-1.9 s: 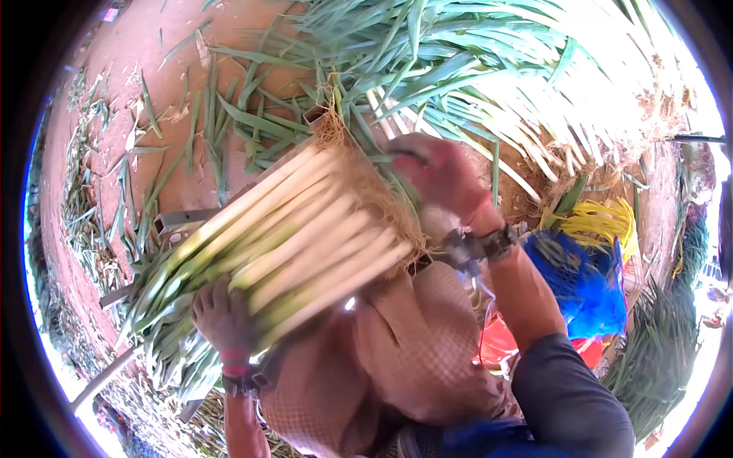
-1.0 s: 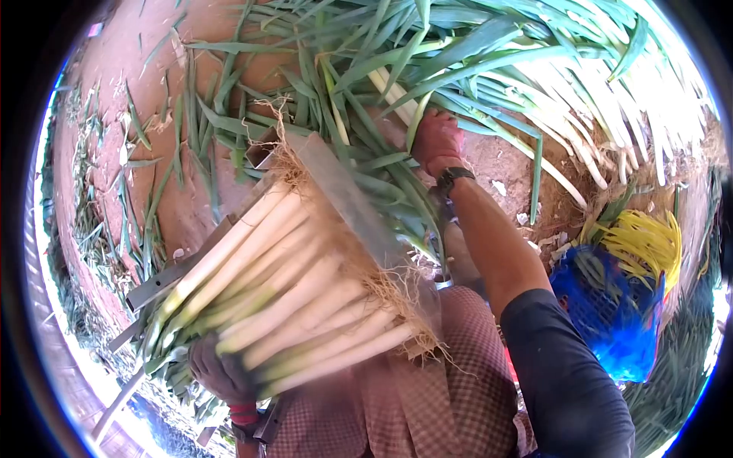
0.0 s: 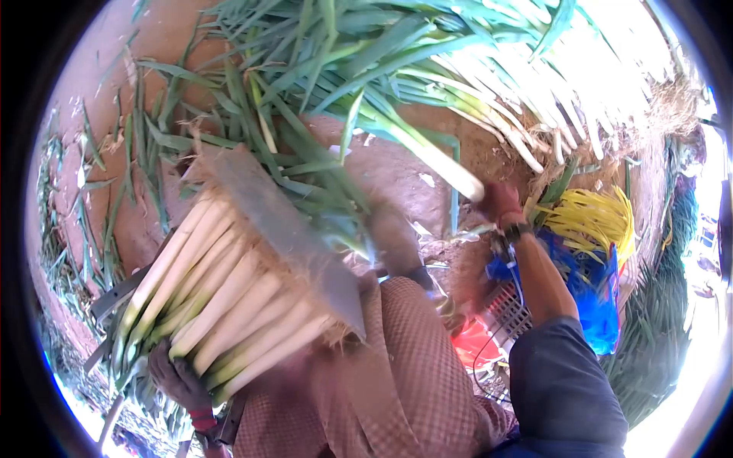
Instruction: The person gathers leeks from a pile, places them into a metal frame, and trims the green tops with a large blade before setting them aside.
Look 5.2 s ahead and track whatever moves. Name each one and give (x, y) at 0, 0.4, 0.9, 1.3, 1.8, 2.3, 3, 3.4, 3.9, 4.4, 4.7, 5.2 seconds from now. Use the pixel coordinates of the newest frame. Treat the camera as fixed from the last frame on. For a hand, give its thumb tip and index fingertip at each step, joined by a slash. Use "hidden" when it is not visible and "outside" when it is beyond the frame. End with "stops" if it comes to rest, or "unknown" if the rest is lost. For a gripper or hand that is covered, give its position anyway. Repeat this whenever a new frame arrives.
bunch of thick leeks: (395, 128) (388, 203) (511, 398) (521, 415) (519, 454) outside hidden hidden (152, 314) (167, 296) stops
left hand: (176, 356)/(161, 339) (171, 372)/(150, 351) (498, 438)/(482, 415) (496, 415)/(474, 393) outside/(542, 446) unknown
right hand: (473, 204)/(479, 192) (480, 330)/(473, 317) (531, 446)/(529, 433) outside outside (534, 448)/(550, 427) outside unknown

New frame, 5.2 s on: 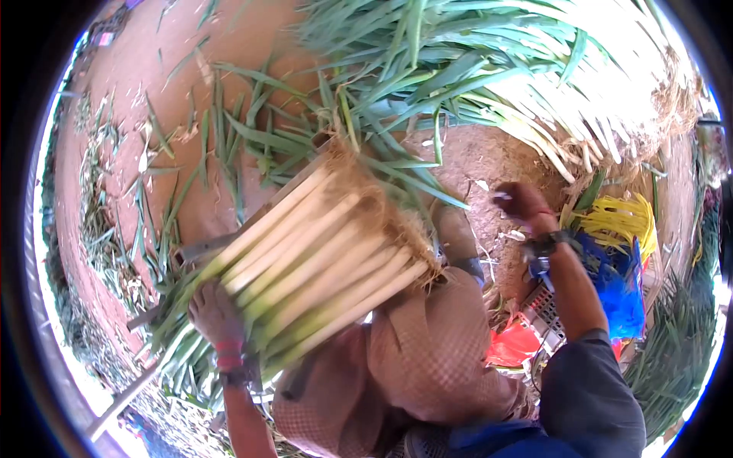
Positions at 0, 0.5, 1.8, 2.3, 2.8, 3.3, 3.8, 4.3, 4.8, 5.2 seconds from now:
bunch of three leeks: hidden hidden (394, 158) (453, 137) (457, 164) (488, 161) (523, 297) (545, 318) (545, 316) (523, 308)
left hand: (219, 286)/(212, 277) (221, 284)/(211, 277) (219, 288)/(209, 278) (214, 292)/(203, 282) (216, 288)/(207, 277) (257, 375)/(235, 315) (556, 311)/(557, 303) (553, 331)/(554, 309) (566, 332)/(556, 331) (557, 332)/(552, 313)
right hand: (494, 198)/(493, 193) (375, 180)/(376, 183) (472, 218)/(476, 214) (546, 148)/(551, 136) (518, 203)/(521, 193) (534, 271)/(539, 267) (550, 382)/(560, 352) (576, 363)/(567, 351) (536, 397)/(535, 372) (540, 405)/(541, 376)

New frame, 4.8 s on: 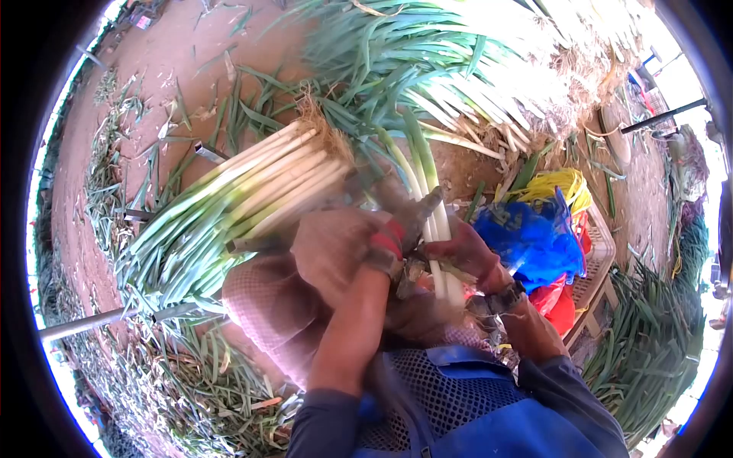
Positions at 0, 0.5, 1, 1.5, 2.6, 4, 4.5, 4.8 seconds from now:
bunch of three leeks: (419, 174) (398, 163) (298, 122) (132, 167) (217, 230) (234, 224) hidden hidden
left hand: (440, 186)/(445, 206) (419, 167)/(421, 167) (311, 97)/(315, 95) (115, 173)/(115, 148) (154, 241)/(152, 240) (233, 244)/(219, 224) (259, 238)/(241, 216) (251, 238)/(235, 222)
right hand: (427, 249)/(425, 230) (451, 294)/(448, 265) (464, 229)/(474, 192) (245, 155)/(223, 108) (289, 184)/(270, 174) (298, 198)/(293, 189) (335, 148)/(328, 139) (450, 149)/(454, 143)

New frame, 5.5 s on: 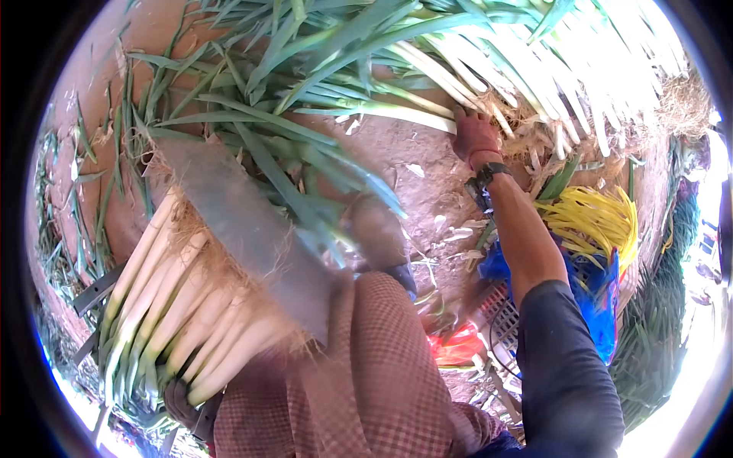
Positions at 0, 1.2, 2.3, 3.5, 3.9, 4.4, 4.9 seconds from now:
leek with long white stalk: (364, 108) hidden (148, 431) (155, 408) (150, 417) (156, 409) (156, 414)
right hand: (452, 128)/(453, 108) outside (200, 378)/(162, 361) (198, 371)/(161, 356) (198, 373)/(160, 357) (199, 370)/(161, 354) (179, 380)/(157, 355)

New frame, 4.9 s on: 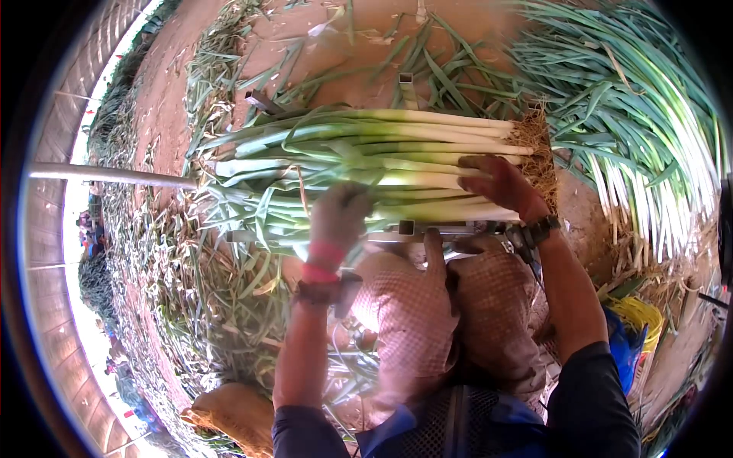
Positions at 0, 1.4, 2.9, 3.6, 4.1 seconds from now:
leek with long white stalk: (384, 180) (402, 189) hidden hidden hidden
small bunch of leafy leeks: hidden hidden (585, 167) (618, 187) (623, 238)
left hand: (365, 192)/(366, 187) (396, 178)/(388, 172) (346, 182)/(337, 180) (379, 173)/(368, 180) (614, 266)/(605, 249)
right hand: (466, 181)/(463, 159) (488, 199)/(481, 181) (589, 198)/(592, 195) (615, 218)/(621, 215) (610, 293)/(606, 287)

